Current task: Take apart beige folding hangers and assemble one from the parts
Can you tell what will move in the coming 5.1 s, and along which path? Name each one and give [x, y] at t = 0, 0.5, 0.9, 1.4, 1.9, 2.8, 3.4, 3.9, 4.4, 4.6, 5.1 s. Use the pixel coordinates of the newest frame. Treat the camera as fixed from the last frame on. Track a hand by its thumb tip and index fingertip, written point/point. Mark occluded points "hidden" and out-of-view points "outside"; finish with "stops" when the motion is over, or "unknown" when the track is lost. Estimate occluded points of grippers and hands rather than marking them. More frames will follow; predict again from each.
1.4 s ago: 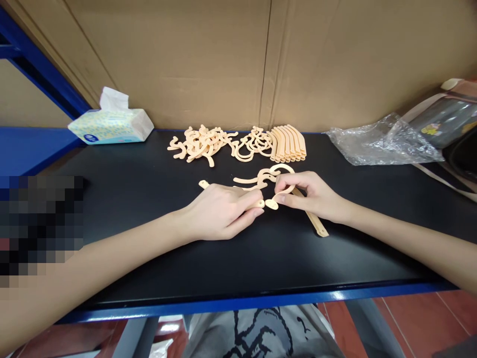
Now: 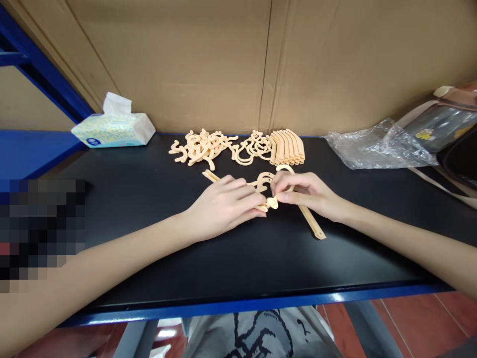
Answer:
beige hanger arm: [234, 195] [232, 204] [230, 204] [230, 203] [231, 206] [231, 207] [231, 204] [235, 211] [236, 212] [236, 212] [232, 209]
beige hanger hook: [288, 182] [285, 185] [284, 187] [288, 187] [290, 187] [291, 189] [292, 186] [290, 193] [290, 197] [290, 197] [285, 189]
left hand: [265, 214]/[258, 207] [267, 219]/[258, 210] [265, 218]/[258, 210] [263, 214]/[255, 210] [263, 214]/[263, 201] [265, 216]/[265, 208] [262, 211]/[262, 203] [266, 221]/[262, 216] [267, 224]/[267, 219] [264, 222]/[266, 219] [265, 213]/[264, 210]
right hand: [278, 199]/[280, 203] [276, 206]/[276, 210] [274, 211]/[273, 212] [276, 205]/[275, 206] [275, 202]/[277, 208] [272, 206]/[276, 215] [271, 201]/[275, 209] [274, 213]/[283, 220] [276, 215]/[290, 220] [277, 215]/[289, 220] [271, 204]/[276, 210]

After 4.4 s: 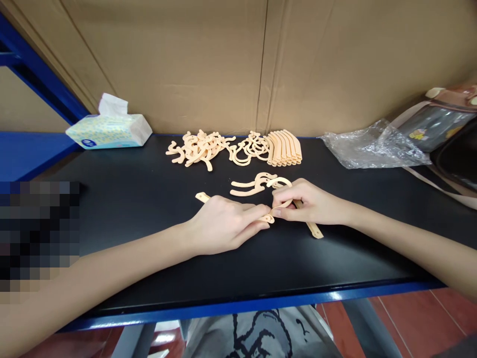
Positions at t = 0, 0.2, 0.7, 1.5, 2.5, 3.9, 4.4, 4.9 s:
beige hanger arm: [234, 213] [234, 213] [230, 210] [224, 235] [221, 230] [219, 223] stops
beige hanger hook: [288, 197] [288, 197] [283, 189] [271, 193] [258, 184] [256, 173] [261, 179] [262, 182]
beige hanger arm: [307, 220] [307, 220] [307, 220] [307, 220] [303, 191] [289, 210] stops
left hand: [265, 224]/[265, 219] [262, 222]/[264, 219] [263, 213]/[262, 210] [260, 222]/[278, 208] [257, 203]/[262, 203] [258, 194]/[265, 193] [258, 198]/[267, 197] [261, 200]/[264, 208]
right hand: [274, 215]/[288, 220] [275, 214]/[287, 219] [269, 204]/[274, 210] [270, 205]/[261, 200] [288, 175]/[285, 179] [268, 215]/[265, 210] [268, 216]/[260, 208] [267, 220]/[260, 207]

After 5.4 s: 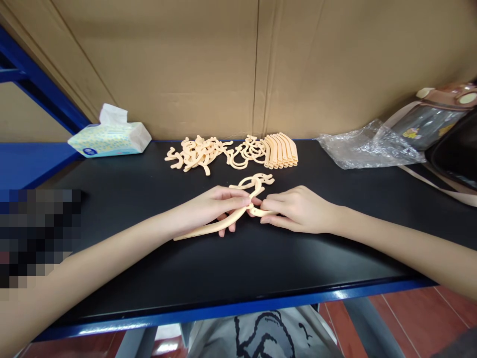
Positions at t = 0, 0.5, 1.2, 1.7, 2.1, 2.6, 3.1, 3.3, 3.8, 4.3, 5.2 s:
left hand: [255, 202]/[261, 208] [254, 204]/[262, 209] [257, 204]/[261, 216] [256, 204]/[261, 217] [257, 204]/[258, 218] stops
right hand: [265, 221]/[257, 211] [265, 222]/[260, 214] [265, 220]/[270, 217] stops

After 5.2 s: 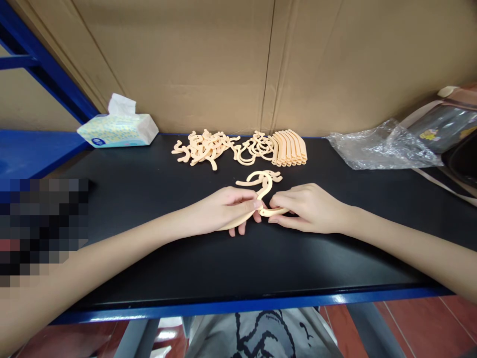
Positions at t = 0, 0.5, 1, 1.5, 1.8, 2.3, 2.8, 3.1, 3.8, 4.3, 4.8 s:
beige hanger arm: [223, 227] [223, 227] [223, 226] [223, 226] [223, 227] [223, 226] [214, 214] [214, 206] [215, 207] [220, 207] [220, 207]
left hand: [268, 204]/[264, 218] [268, 206]/[263, 218] [269, 205]/[265, 217] [269, 206]/[264, 218] [269, 205]/[265, 217] [267, 202]/[261, 217] [257, 206]/[249, 214] [263, 216]/[248, 210] stops
right hand: [273, 219]/[279, 214] [273, 220]/[279, 214] [274, 219]/[278, 214] [274, 220]/[277, 215] [274, 219]/[279, 214] [273, 218]/[280, 214] [269, 221]/[281, 217] [270, 218]/[280, 215] [275, 212]/[270, 209] [273, 216]/[265, 206] [273, 216]/[264, 205]

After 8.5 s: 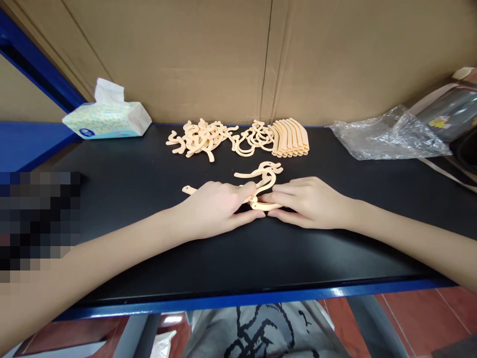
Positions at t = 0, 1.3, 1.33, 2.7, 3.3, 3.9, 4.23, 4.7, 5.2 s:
beige hanger arm: [216, 200] [218, 200] [218, 200] [237, 197] [249, 203] [258, 211] [251, 207] stops
beige hanger hook: [271, 181] [269, 179] [270, 179] [272, 195] [279, 199] [288, 202] [282, 200] stops
beige hanger arm: [286, 206] [289, 207] [289, 207] [291, 190] stops
left hand: [260, 212]/[248, 202] [259, 209]/[246, 202] [260, 209]/[246, 203] [262, 208]/[274, 194] [258, 197]/[258, 189] [254, 194]/[245, 186] [243, 184]/[237, 185] stops
right hand: [273, 213]/[263, 204] [273, 212]/[266, 207] [273, 212]/[266, 207] [277, 193]/[271, 188] [276, 192]/[272, 187] [277, 190]/[276, 189] stops

